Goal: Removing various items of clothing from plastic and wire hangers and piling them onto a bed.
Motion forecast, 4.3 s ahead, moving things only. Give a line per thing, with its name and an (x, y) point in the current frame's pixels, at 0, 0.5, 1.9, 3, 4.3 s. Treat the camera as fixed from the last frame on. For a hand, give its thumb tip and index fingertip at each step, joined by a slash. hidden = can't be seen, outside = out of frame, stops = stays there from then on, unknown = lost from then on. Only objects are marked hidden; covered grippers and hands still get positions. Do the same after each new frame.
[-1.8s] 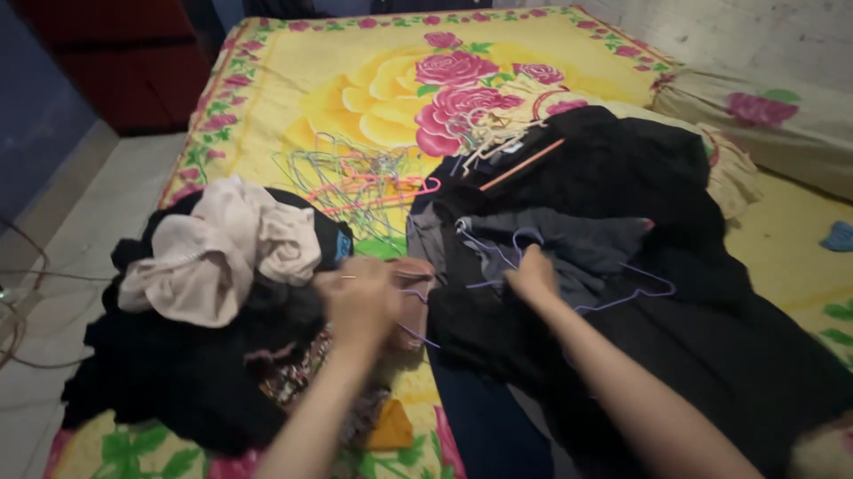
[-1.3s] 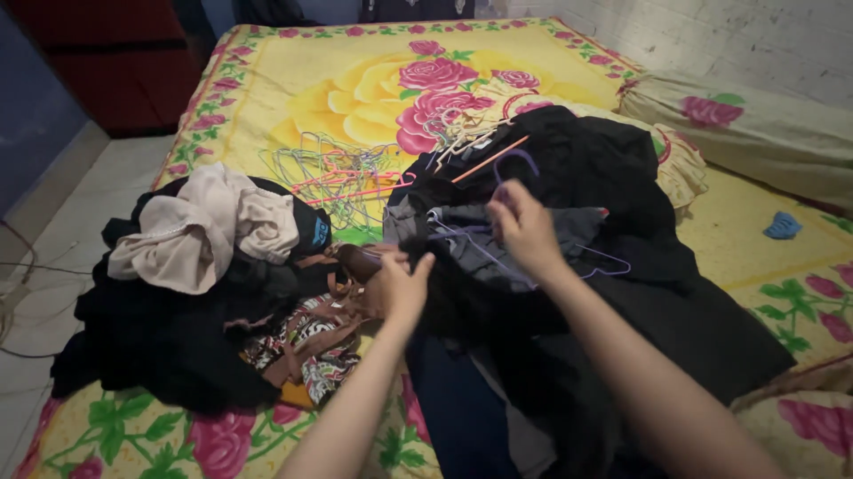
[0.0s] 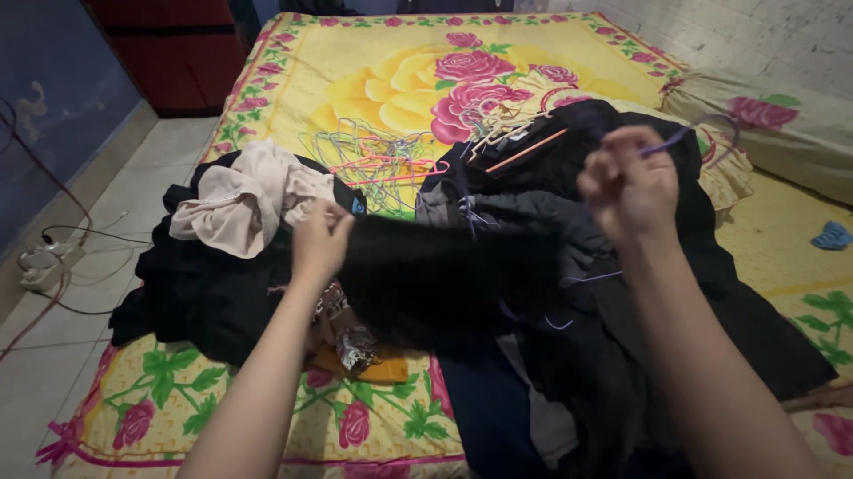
small black garment: (440, 279) (434, 323) (264, 163) (269, 217) (269, 217)
purple wire hanger: (573, 186) (552, 142) (397, 175) hidden hidden
brown bra: (398, 259) (406, 256) (253, 172) (229, 178) (229, 178)
dark gray garment with light waistband: (560, 246) (560, 246) (560, 246) (560, 246) (540, 255)
purple wire hanger: (553, 277) (553, 277) (553, 277) (558, 258) (647, 169)
left hand: (350, 216)/(340, 214) (398, 342)/(412, 271) (248, 208)/(254, 168) (334, 222)/(354, 167) (458, 140)/(467, 154)
right hand: (621, 140)/(613, 148) (641, 94)/(631, 97) (411, 177)/(418, 170) (566, 284)/(529, 254) (635, 144)/(621, 128)

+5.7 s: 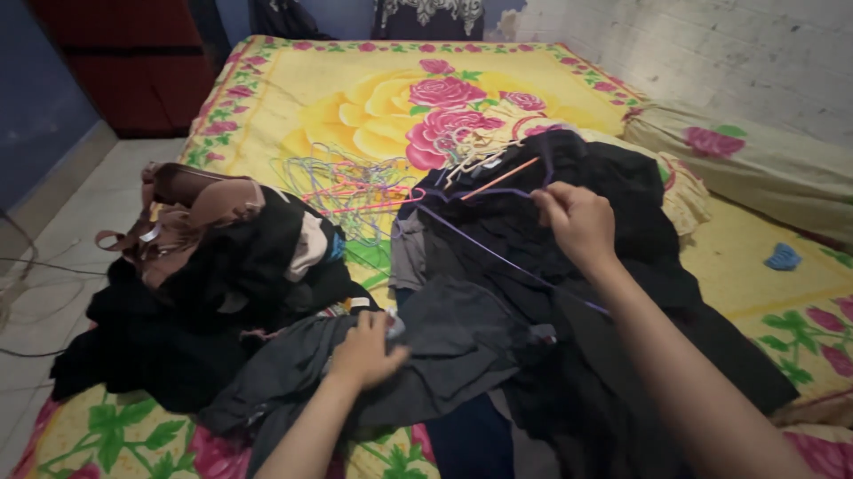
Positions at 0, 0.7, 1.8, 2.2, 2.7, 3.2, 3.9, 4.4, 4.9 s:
dark gray garment with light waistband: (393, 353) (355, 358) (250, 222) (251, 218) (256, 225) (250, 229) (239, 230) stops
purple wire hanger: (513, 233) (459, 295) (366, 197) (360, 192) hidden hidden hidden hidden hidden
tangled bunch of hangers: (349, 190) (349, 190) (349, 190) (353, 185) (348, 165) stops
peach plastic hanger: (493, 169) (493, 169) (493, 169) (493, 169) (493, 169) (493, 169) (493, 169) (506, 190) (490, 212)
long black garment: (546, 286) (546, 286) (546, 286) (546, 286) (546, 286) (546, 286) (546, 286) (511, 289) (505, 266)
left hand: (390, 350)/(383, 327) (374, 320)/(374, 307) (257, 221)/(252, 195) (256, 208)/(253, 195) (255, 220)/(254, 203) (244, 214)/(242, 199) (472, 209)/(445, 193) (450, 223)/(443, 203) (404, 177)/(397, 182)
right hand: (534, 196)/(540, 207) (445, 367)/(491, 306) (378, 221)/(396, 188) (376, 240)/(374, 222) (368, 213)/(377, 195) (479, 181)/(484, 172) (515, 219)/(509, 215) (531, 199)/(543, 169) (500, 194)/(501, 194)

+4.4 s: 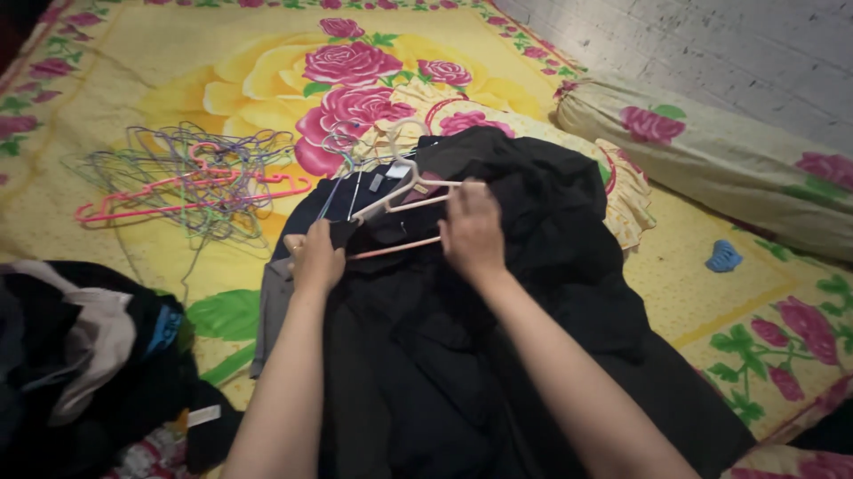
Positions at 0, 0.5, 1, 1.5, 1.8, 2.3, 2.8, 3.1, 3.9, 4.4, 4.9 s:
peach plastic hanger: (407, 213) (383, 251) (401, 218) (283, 232) (95, 251) outside (223, 201) (238, 200) (244, 186) stops
long black garment: (426, 339) (413, 316) (385, 343) (348, 451) (311, 463) (311, 463) (311, 463) (316, 407) (337, 392) (287, 432) outside
left hand: (342, 255)/(330, 228) (254, 206)/(249, 211) (132, 295)/(126, 289) (123, 422)/(105, 312) outside/(19, 288) outside (273, 356)/(206, 317) (316, 409)/(319, 389) (310, 418)/(311, 409) (182, 379)/(184, 363) outside/(22, 398)
right hand: (440, 224)/(452, 185) (392, 227)/(395, 225) (484, 203)/(462, 234) (400, 198)/(374, 237) (264, 277)/(233, 297) (305, 423)/(310, 381) (307, 276)/(301, 290) (294, 225)/(285, 232) (300, 301)/(309, 256) (412, 350)/(413, 342) outside/(5, 467)

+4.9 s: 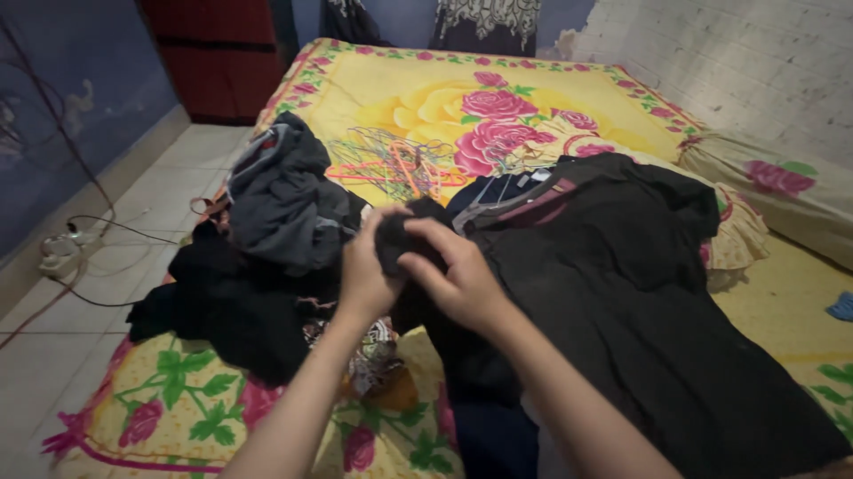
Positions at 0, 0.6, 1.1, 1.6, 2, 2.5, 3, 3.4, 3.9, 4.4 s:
long black garment: (426, 266) (276, 160) (294, 213) (283, 211) stops
charcoal shirt with maroon collar: (626, 299) (626, 299) (626, 299) (626, 299) (615, 289) (625, 343) (632, 374) (597, 362) (540, 326) (589, 339)
silver wire hanger: hidden hidden hidden hidden (490, 186) (526, 229) (522, 287) (534, 245) (601, 177) (421, 183)
left hand: (419, 247)/(408, 210) (236, 73)/(164, 33) (298, 227)/(285, 181) (363, 219)/(344, 163) (468, 274)/(463, 251) (483, 264)/(473, 282) (467, 352)/(441, 326) (444, 292)/(443, 266) (339, 271)/(338, 247) (382, 161)/(366, 117)
right hand: (405, 263)/(405, 232) (380, 191)/(369, 171) (336, 224)/(330, 186) (486, 237)/(496, 211) (508, 267)/(512, 266) (512, 349)/(518, 351) (495, 374)/(494, 369) (537, 228)/(576, 215) (590, 157)/(580, 175) (499, 191)/(482, 204)

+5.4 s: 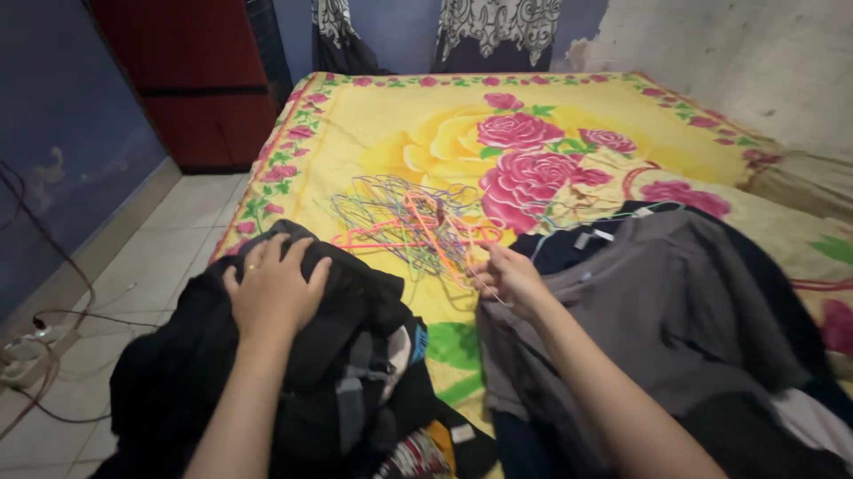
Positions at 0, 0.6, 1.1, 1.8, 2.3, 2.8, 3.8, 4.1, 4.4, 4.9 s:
charcoal shirt with maroon collar: (720, 439) (720, 439) outside outside outside (425, 461) (358, 324) (515, 340) stops
gray T-shirt: (653, 319) (653, 319) (653, 319) (653, 319) (653, 319) (653, 319) (670, 423) outside outside outside
purple wire hanger: hidden hidden hidden hidden hidden hidden hidden (613, 335) (647, 396) (827, 411)
white garment: (813, 423) (813, 423) (813, 423) (813, 423) (813, 423) (813, 423) (813, 423) (739, 382) (748, 393) (748, 393)
green wire hanger: (586, 229) (586, 229) (586, 229) (586, 229) (586, 229) (586, 229) (586, 229) (580, 297) (630, 299) (630, 299)
left hand: (325, 264)/(304, 240) (337, 271)/(317, 246) (398, 360)/(379, 312) outside outside outside/(293, 464) (425, 344)/(431, 319) (527, 432)/(495, 380) (554, 467)/(517, 433) (596, 434)/(579, 415)
right hand: (495, 244)/(477, 244) (462, 296)/(463, 272) outside outside outside outside (564, 415)/(561, 415) outside outside (837, 382)/(791, 381)

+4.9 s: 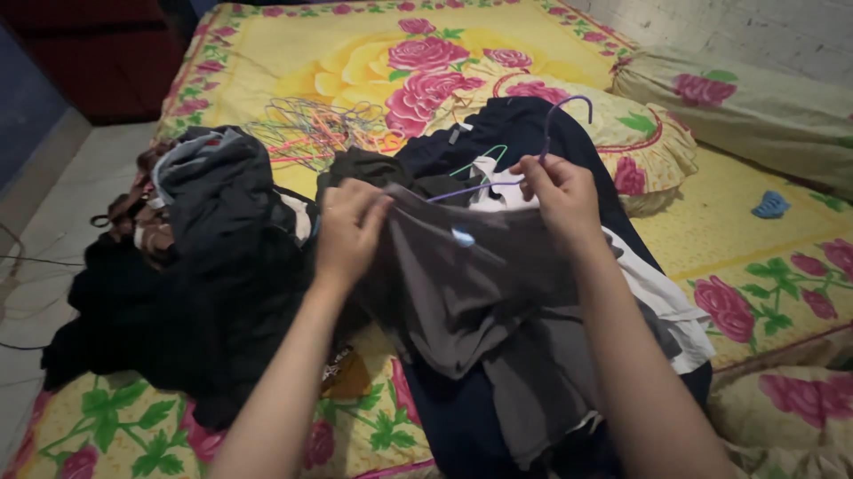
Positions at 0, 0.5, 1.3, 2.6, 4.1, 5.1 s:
charcoal shirt with maroon collar: (363, 173) (363, 173) (363, 173) (363, 173) (332, 196) (230, 178)
gray T-shirt: (493, 293) (478, 280) (493, 303) (493, 303) (480, 309) (297, 270)
purple wire hanger: (526, 184) (504, 179) (377, 179) (338, 124) hidden hidden
left hand: (391, 204)/(386, 199) (313, 193)/(310, 195) (283, 147)/(283, 120) (377, 322)/(374, 294) (317, 241)/(296, 218) (187, 210)/(189, 209)
right hand: (524, 163)/(515, 173) (506, 161)/(504, 172) (432, 119)/(406, 136) (367, 137)/(395, 129) (407, 344)/(400, 262) (319, 226)/(310, 180)

